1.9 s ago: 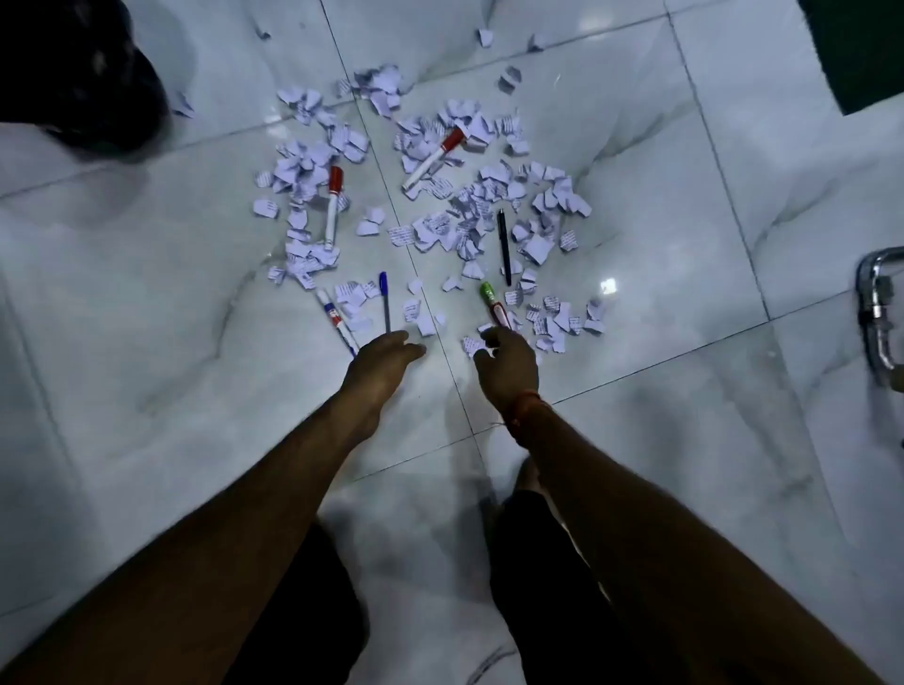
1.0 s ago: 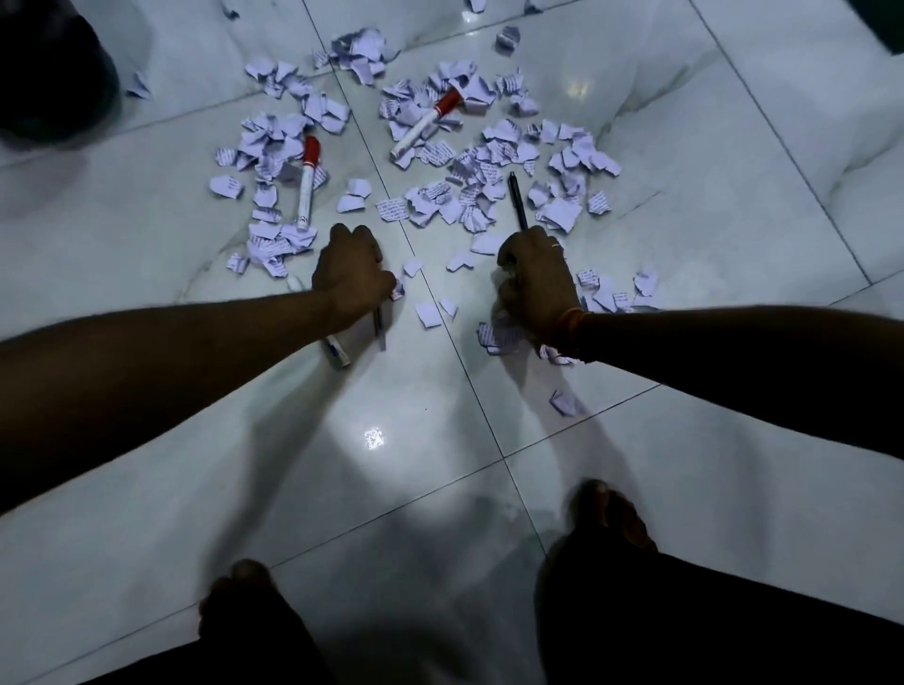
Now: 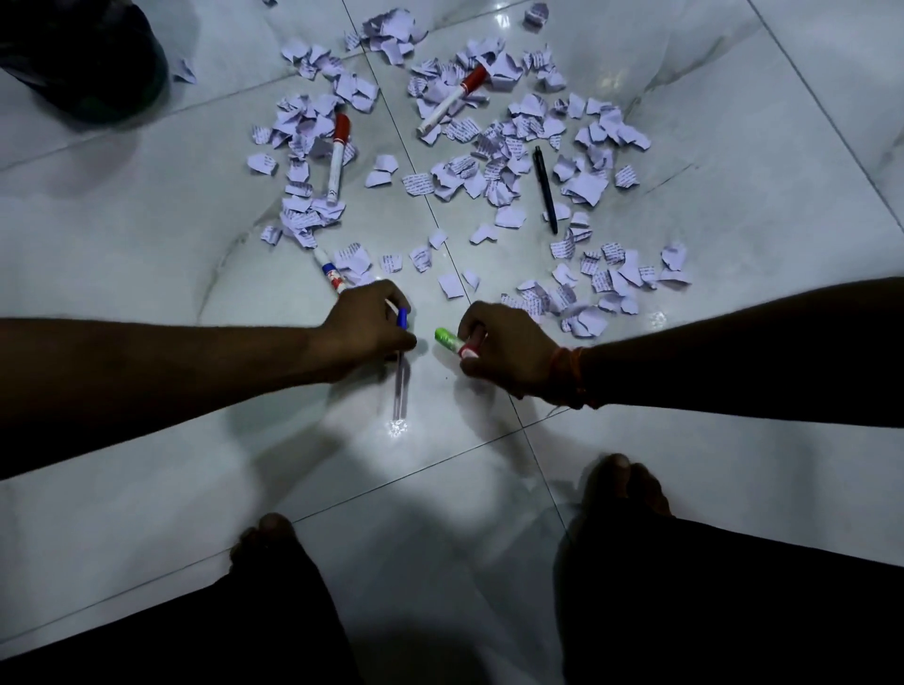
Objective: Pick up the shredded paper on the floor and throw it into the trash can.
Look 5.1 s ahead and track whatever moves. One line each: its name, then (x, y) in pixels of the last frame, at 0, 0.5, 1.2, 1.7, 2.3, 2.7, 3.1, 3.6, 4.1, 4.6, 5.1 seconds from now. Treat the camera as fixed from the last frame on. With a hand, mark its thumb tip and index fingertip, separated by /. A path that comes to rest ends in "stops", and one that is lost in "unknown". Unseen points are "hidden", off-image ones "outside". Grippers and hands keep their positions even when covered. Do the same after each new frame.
blue ballpoint pen: (400, 364) (411, 409) stops
red correction pen with green cap: (463, 347) (481, 376) stops
handful of torn paper scraps: (586, 290) (586, 290) (580, 265) (581, 265) (583, 259) (559, 252) (562, 233) (545, 224) (511, 196) (487, 189) (456, 181)
left hand: (409, 350)/(403, 324) (432, 326)/(432, 284) (464, 300)/(466, 244) (468, 308)/(453, 245) (463, 322)/(459, 257) (452, 304)/(429, 240) (490, 322)/(480, 239) (476, 314)/(461, 232) (474, 294)/(456, 214) (476, 284)/(464, 220) (459, 266)/(448, 243)
right hand: (470, 365)/(468, 342) (536, 357)/(524, 302) (564, 321)/(553, 253) (588, 315)/(597, 249) (577, 306)/(573, 262) (599, 278)/(608, 226) (556, 252)/(544, 229) (532, 232)/(543, 207) (503, 286)/(503, 201) (508, 280)/(483, 205) (456, 280)/(463, 221)

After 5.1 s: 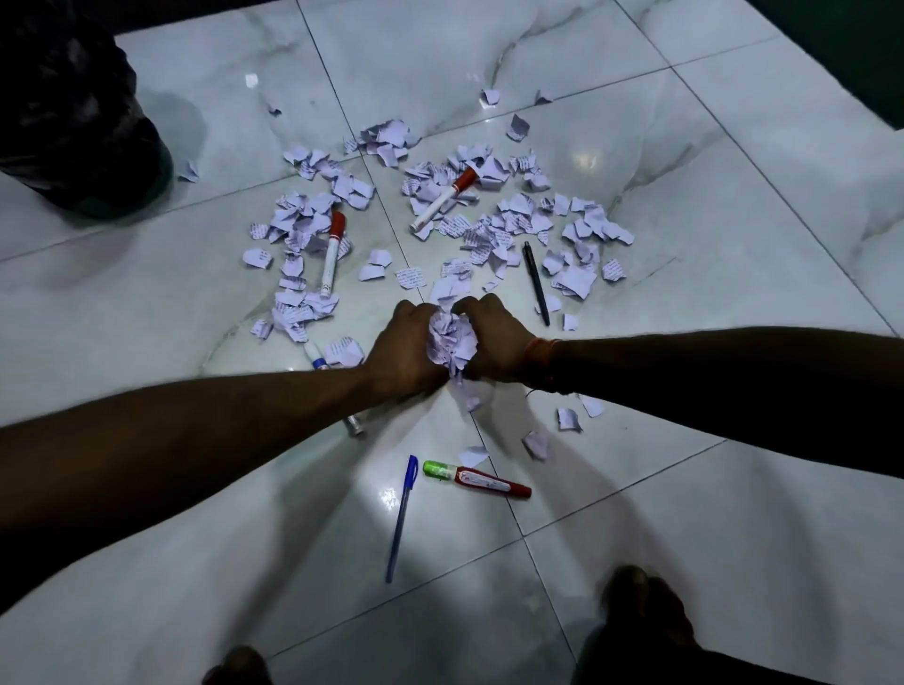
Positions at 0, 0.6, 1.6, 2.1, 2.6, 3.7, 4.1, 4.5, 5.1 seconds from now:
black pen: (535, 282) hidden hidden hidden hidden (528, 281) (513, 268) (458, 385) (442, 439)
handful of torn paper scraps: (451, 339) (376, 251) outside hidden hidden hidden hidden hidden hidden
left hand: (452, 365)/(441, 338) (377, 286)/(379, 271) outside outside (114, 150)/(129, 141) (438, 329)/(439, 321) (428, 350)/(432, 339) (433, 470)/(440, 452) (421, 428)/(428, 422)
right hand: (450, 378)/(456, 316) (375, 267)/(387, 246) outside outside (181, 183)/(151, 177) (535, 300)/(544, 277) (521, 299)/(527, 294) (473, 405)/(471, 398) (468, 467)/(473, 447)

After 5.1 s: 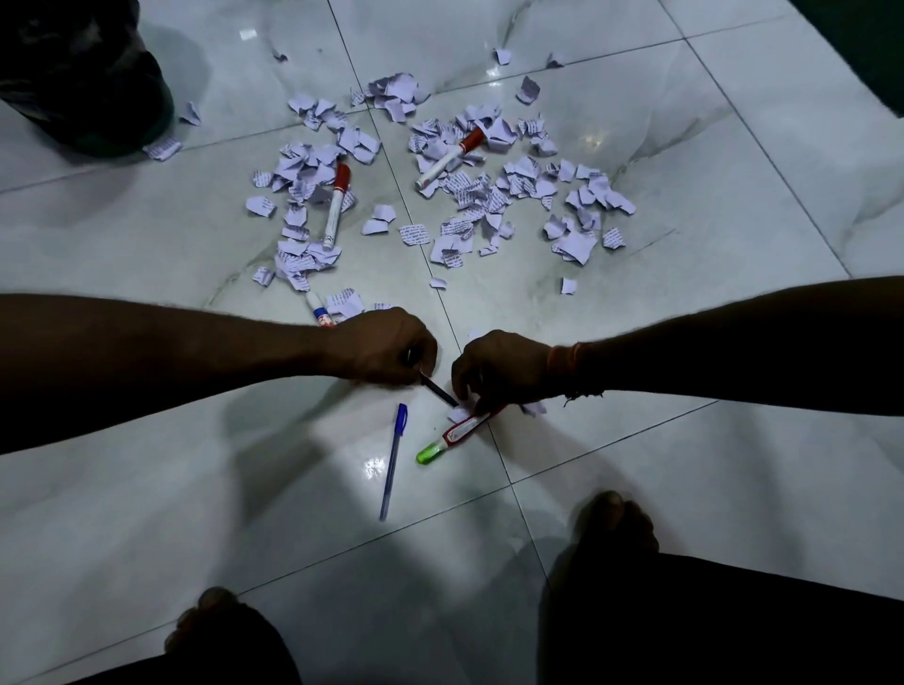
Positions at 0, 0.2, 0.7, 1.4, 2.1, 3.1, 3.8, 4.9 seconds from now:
black pen: (438, 390) (439, 390) (409, 362) stops
handful of torn paper scraps: (487, 210) (487, 210) (487, 210) (487, 210) (487, 210) (502, 239) (482, 232) (460, 224)
left hand: (419, 377)/(425, 372) (427, 368)/(431, 361) (428, 339)/(432, 330) (490, 343)/(483, 314) (479, 314)/(467, 274) (493, 303)/(466, 230) (466, 252)/(440, 220) (464, 256)/(451, 217)
right hand: (463, 415)/(468, 398) (455, 419)/(465, 389) (501, 362)/(507, 324) (516, 344)/(539, 290) (497, 311)/(515, 274) (547, 257)/(542, 227) (528, 235)/(501, 214) (453, 250)/(457, 201)

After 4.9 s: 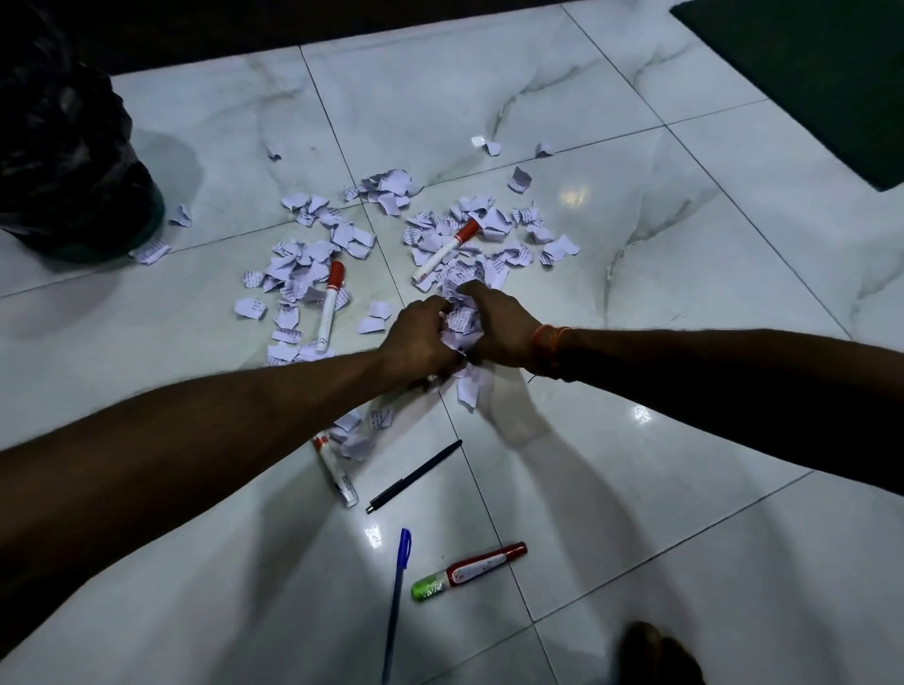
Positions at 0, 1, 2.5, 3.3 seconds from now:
white marker with red cap: (329, 305) (329, 305) (329, 305) (326, 335)
handful of torn paper scraps: (460, 319) (83, 126) hidden hidden
left hand: (467, 358)/(452, 315) (92, 214)/(90, 174) (141, 259)/(144, 241) (253, 344)/(261, 324)
right hand: (455, 349)/(457, 297) (104, 191)/(84, 130) (223, 243)/(205, 240) (321, 308)/(317, 314)

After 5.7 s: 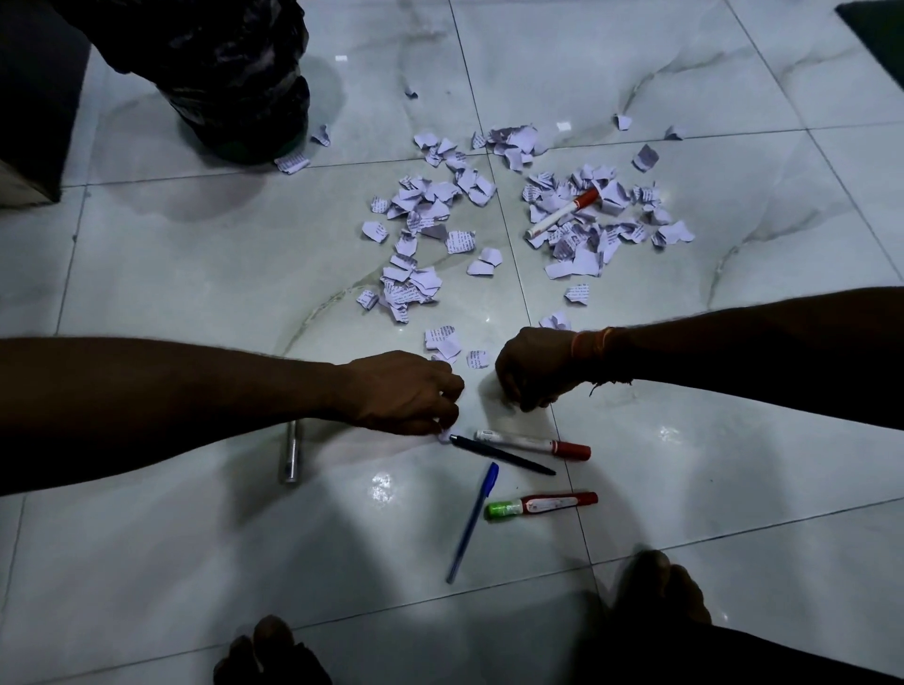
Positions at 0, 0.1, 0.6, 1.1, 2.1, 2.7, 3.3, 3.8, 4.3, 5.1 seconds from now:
handful of torn paper scraps: (404, 287) (404, 287) (404, 287) (422, 302) (450, 309) (443, 278) (429, 267) (430, 279) (424, 270) (291, 56)
left hand: (444, 423)/(444, 420) (444, 409)/(440, 406) (431, 348)/(427, 336) (402, 351)/(376, 293) (432, 333)/(422, 283) (443, 324)/(428, 258) (425, 297)/(410, 244) (426, 326)/(406, 238) (428, 292)/(417, 263) (290, 99)/(293, 80)
right hand: (532, 395)/(523, 392) (540, 375)/(525, 364) (527, 363)/(510, 320) (572, 355)/(572, 303) (487, 326)/(478, 267) (449, 307)/(464, 254) (457, 268)/(442, 196) (470, 327)/(448, 227) (430, 291)/(427, 255) (315, 90)/(291, 55)

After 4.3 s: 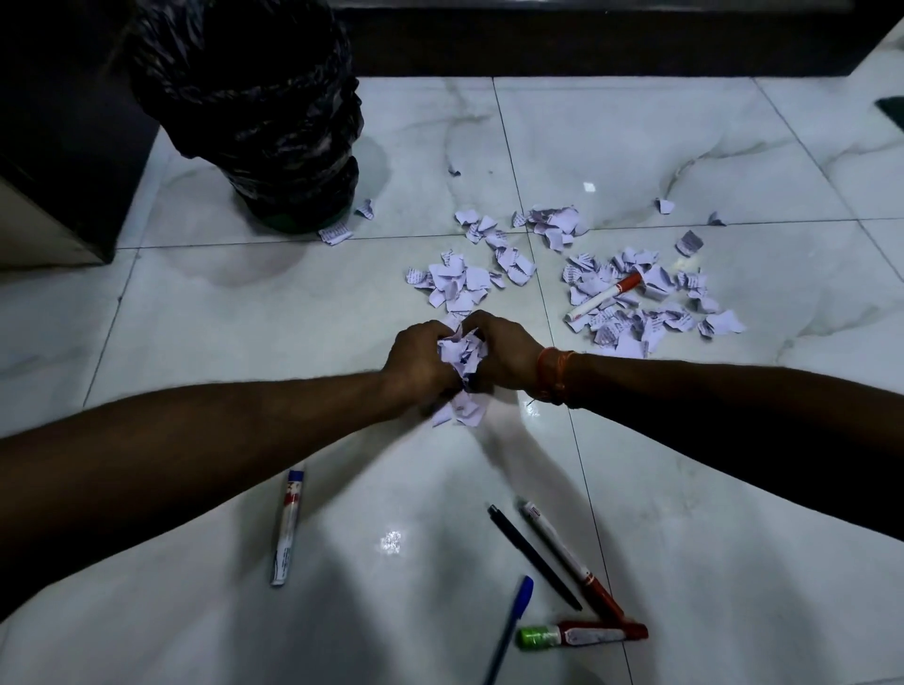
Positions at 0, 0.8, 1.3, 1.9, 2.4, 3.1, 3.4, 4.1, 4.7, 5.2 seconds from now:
handful of torn paper scraps: (460, 352) (348, 155) (226, 16) hidden hidden hidden hidden hidden hidden hidden
pile of torn paper scraps: (455, 281) (455, 281) (455, 281) (455, 281) (455, 281) (455, 281) (455, 281) (449, 288) (459, 299) (465, 311)
left hand: (465, 378)/(455, 345) (348, 197)/(351, 178) (209, 23)/(213, 9) (302, 177)/(312, 151) (377, 260)/(362, 233) (398, 259)/(386, 208) (399, 270)/(377, 239) (401, 280)/(404, 256) (425, 302)/(427, 276) (454, 342)/(421, 303)
right hand: (466, 375)/(465, 336) (372, 189)/(353, 159) (292, 12)/(280, 24) (372, 146)/(358, 134) (452, 267)/(431, 246) (462, 243)/(450, 179) (457, 247)/(450, 162) (465, 260)/(453, 251) (510, 264)/(501, 246) (496, 335)/(495, 284)

